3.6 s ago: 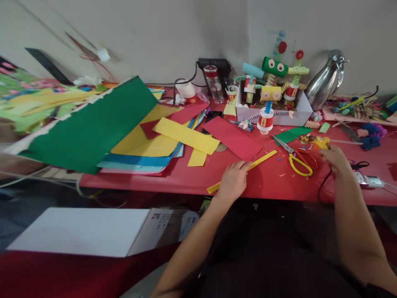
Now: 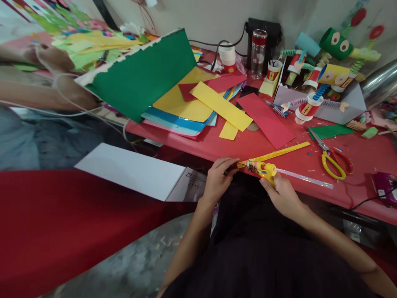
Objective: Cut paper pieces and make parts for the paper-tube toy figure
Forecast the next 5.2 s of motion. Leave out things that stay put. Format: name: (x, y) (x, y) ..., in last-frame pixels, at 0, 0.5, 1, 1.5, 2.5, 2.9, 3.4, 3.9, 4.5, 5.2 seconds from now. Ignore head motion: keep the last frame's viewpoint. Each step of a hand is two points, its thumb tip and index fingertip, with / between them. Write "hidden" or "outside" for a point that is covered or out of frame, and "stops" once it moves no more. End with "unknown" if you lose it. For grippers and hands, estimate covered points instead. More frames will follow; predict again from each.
narrow folded yellow paper strip: (272, 155) (273, 154) (283, 154) (283, 154) (287, 153) (287, 154) (285, 155) (285, 154) (283, 156) (274, 149)
yellow hot glue gun: (265, 171) (273, 166) (293, 166) (312, 165) (363, 149) (361, 155) stops
left hand: (236, 167)/(239, 160) (237, 168)/(240, 161) (242, 170)/(244, 159) (249, 169)/(250, 157) (262, 166)/(269, 154) (264, 166)/(271, 159) (265, 169)/(269, 160) (268, 168)/(266, 163) (251, 160)/(251, 161) (246, 143)/(250, 141)
right hand: (261, 178)/(261, 177) (268, 175)/(269, 173) (287, 173)/(290, 183) (307, 170)/(308, 182) (353, 147)/(356, 155) (300, 159)/(289, 152) (287, 162)/(279, 156) (284, 162)/(277, 158) (273, 157)/(272, 158) (282, 152)/(282, 156)

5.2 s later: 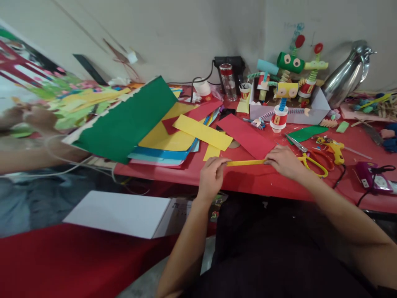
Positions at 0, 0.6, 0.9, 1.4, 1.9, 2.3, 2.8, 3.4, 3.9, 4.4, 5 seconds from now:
narrow folded yellow paper strip: (251, 162) (245, 152) (238, 152) (246, 157) (240, 152) (255, 157) (268, 179) (261, 159) (260, 158) (256, 158) (253, 159)
left hand: (224, 162)/(228, 159) (235, 146)/(229, 149) (254, 154)/(251, 154) (238, 147)/(233, 148) (261, 157)/(256, 156) (250, 150)/(245, 151) (266, 165)/(263, 162) (265, 164)/(266, 163) (260, 160)/(264, 163) (262, 161)/(261, 161) (256, 157)/(255, 159)
right hand: (263, 162)/(264, 166) (266, 166)/(270, 173) (261, 167)/(263, 173) (292, 162)/(294, 171) (267, 167)/(271, 176) (293, 171)/(295, 181) (272, 179)/(263, 181) (262, 177)/(262, 181) (261, 177)/(265, 183) (261, 178)/(262, 181) (264, 177)/(267, 180)

